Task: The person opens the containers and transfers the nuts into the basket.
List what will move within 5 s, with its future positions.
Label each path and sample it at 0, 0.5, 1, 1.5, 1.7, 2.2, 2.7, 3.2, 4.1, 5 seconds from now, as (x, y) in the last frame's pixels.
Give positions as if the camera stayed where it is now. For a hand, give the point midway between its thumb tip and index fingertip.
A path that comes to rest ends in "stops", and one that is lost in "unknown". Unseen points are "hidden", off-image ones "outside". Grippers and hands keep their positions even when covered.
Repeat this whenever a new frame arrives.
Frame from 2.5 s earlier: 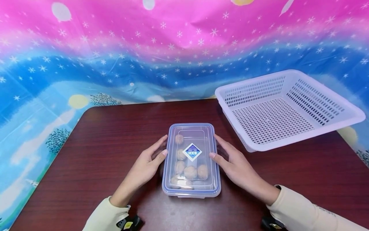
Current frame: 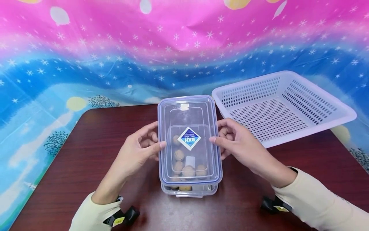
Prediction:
clear plastic lid with diamond label: (189, 139) (190, 130) (189, 123) (192, 131) (192, 133) (191, 134) (186, 137) (171, 137) (135, 123) (134, 127)
left hand: (166, 133) (169, 134) (165, 129) (166, 129) (167, 132) (166, 135) (161, 134) (146, 132) (117, 119) (118, 124)
right hand: (213, 133) (217, 131) (218, 130) (218, 129) (218, 131) (221, 133) (214, 131) (197, 128) (154, 117) (151, 123)

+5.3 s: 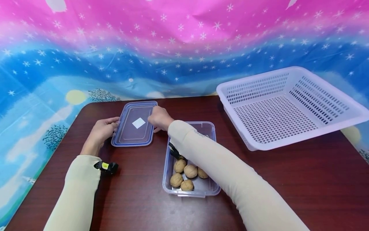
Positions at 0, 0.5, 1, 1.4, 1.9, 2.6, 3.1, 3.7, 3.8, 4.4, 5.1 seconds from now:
left hand: (119, 119) (117, 117) (130, 110) (147, 119) (167, 148) (177, 166) stops
right hand: (153, 119) (156, 116) (158, 112) (173, 120) (186, 135) (182, 137) (181, 139) (180, 141) (179, 140) (178, 140) (180, 134)

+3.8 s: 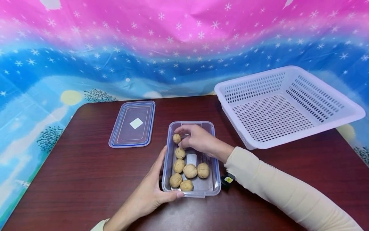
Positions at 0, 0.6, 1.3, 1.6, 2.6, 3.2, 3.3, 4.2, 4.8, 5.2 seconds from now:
walnut: (177, 139) (177, 138) (179, 136) (181, 134) (227, 97) (238, 88) (239, 88) (235, 101) (235, 107) (235, 108)
right hand: (178, 140) (177, 140) (178, 134) (181, 133) (228, 95) (240, 84) (240, 85) (236, 101) (235, 108) (236, 109)

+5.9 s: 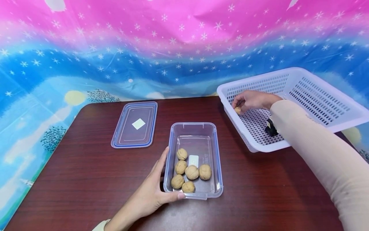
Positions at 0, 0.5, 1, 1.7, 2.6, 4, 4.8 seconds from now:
right hand: (240, 112) (239, 112) (239, 111) (241, 101) (222, 123) (193, 145) (184, 148)

